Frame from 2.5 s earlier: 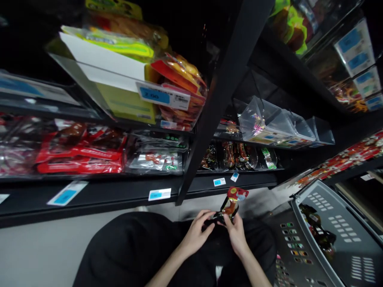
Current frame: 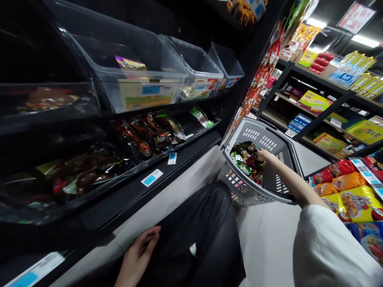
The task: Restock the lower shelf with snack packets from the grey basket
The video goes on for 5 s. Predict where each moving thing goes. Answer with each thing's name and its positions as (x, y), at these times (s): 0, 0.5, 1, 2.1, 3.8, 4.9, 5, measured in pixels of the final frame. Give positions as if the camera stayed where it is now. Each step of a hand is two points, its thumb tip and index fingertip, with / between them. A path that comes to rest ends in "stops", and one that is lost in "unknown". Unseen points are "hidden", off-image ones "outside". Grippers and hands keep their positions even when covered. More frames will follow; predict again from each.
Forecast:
dark braised egg snack packet: hidden (261, 163) (260, 156) hidden (208, 168) (135, 223) (136, 224)
left hand: (159, 233)/(159, 228) (158, 233)/(160, 228) (159, 233)/(160, 228) (160, 231)/(164, 226) (135, 232)/(150, 220) (139, 227)/(139, 217) (135, 228)/(136, 219)

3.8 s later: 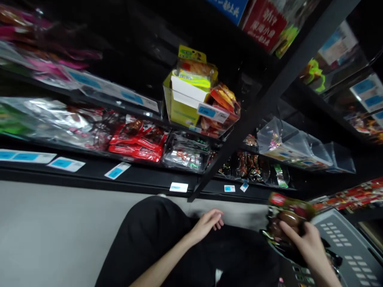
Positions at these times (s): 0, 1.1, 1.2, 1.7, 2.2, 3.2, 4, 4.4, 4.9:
dark braised egg snack packet: (287, 222) (214, 211) (214, 212) (210, 217) (207, 220) (209, 213) stops
left hand: (220, 215)/(224, 216) (220, 214)/(219, 208) (219, 212)/(218, 207) (215, 209)/(212, 210) (210, 205)/(206, 210) (212, 207)/(209, 202) (216, 211)/(211, 206) stops
right hand: (271, 223)/(275, 224) (222, 208)/(222, 203) (220, 210)/(220, 205) (216, 214)/(215, 214) (216, 211)/(215, 216) (219, 217)/(215, 210) (218, 207)/(213, 214) stops

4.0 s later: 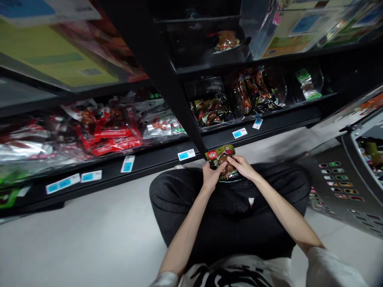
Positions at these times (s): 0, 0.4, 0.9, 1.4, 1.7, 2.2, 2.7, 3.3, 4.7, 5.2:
dark braised egg snack packet: (224, 163) (225, 164) (225, 164) (229, 159) (229, 159) (233, 156) (236, 148) (222, 104) stops
left hand: (227, 162)/(222, 158) (227, 163)/(222, 159) (227, 163)/(222, 160) (229, 164)/(227, 160) (230, 164)/(227, 159) (228, 164)/(223, 159) (223, 160)/(224, 155) (217, 156)/(225, 159) (229, 166)/(228, 165) (231, 165)/(230, 165)
right hand: (228, 158)/(227, 164) (226, 160)/(228, 163) (226, 160)/(227, 163) (226, 162)/(228, 154) (227, 162)/(229, 154) (230, 157)/(232, 152) (236, 155)/(237, 144) (227, 113)/(229, 102) outside (370, 185)/(377, 190)

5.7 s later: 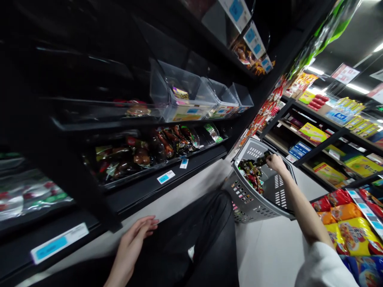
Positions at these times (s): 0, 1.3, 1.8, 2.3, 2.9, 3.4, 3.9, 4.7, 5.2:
dark braised egg snack packet: (263, 159) (160, 212) (168, 204) (166, 209) (154, 211) (169, 200) (166, 206) (155, 207) (155, 208)
left hand: (153, 217)/(155, 216) (160, 218)/(152, 215) (159, 218)/(151, 212) (163, 221)/(156, 215) (150, 224)/(152, 216) (167, 224)/(172, 214) (157, 216)/(147, 207) (154, 213)/(153, 210) (155, 214)/(153, 213)
right hand: (269, 158)/(266, 159) (158, 215)/(160, 202) (166, 204)/(169, 195) (163, 211)/(167, 202) (157, 223)/(154, 210) (171, 198)/(169, 194) (171, 200)/(169, 201) (160, 214)/(160, 205) (160, 215)/(160, 205)

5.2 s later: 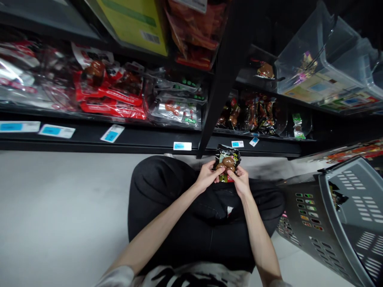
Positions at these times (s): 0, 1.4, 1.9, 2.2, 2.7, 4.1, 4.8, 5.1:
dark braised egg snack packet: (227, 163) (231, 162) (229, 173) (229, 173) (230, 174) (232, 176) (229, 167) (232, 164)
left hand: (227, 168)/(224, 166) (224, 166)/(221, 162) (229, 177)/(226, 168) (231, 181)/(226, 167) (231, 183)/(226, 167) (232, 188)/(230, 158) (229, 178)/(226, 155) (228, 171)/(223, 152)
right hand: (228, 171)/(229, 164) (231, 172)/(236, 162) (236, 168)/(237, 166) (239, 165)/(237, 169) (240, 165)/(239, 170) (247, 164)/(240, 172) (238, 166)/(235, 162) (230, 173)/(233, 162)

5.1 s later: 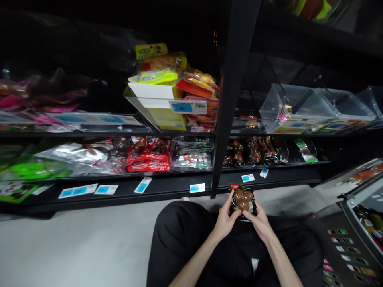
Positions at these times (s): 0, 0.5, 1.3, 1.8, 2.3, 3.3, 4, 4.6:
dark braised egg snack packet: (243, 200) (249, 181) (228, 155) stops
dark snack packet with brown contents: hidden hidden hidden hidden hidden hidden (365, 218) outside
left hand: (241, 209)/(234, 189) (233, 201)/(231, 187) (237, 203)/(238, 199) (236, 206)/(234, 202) (237, 207)/(233, 203) (240, 209)/(236, 206) stops
right hand: (244, 210)/(244, 197) (248, 190)/(251, 181) (244, 173)/(242, 169) (243, 200)/(240, 195) (294, 249)/(284, 238) (357, 224)/(352, 209) (378, 221)/(372, 216) outside

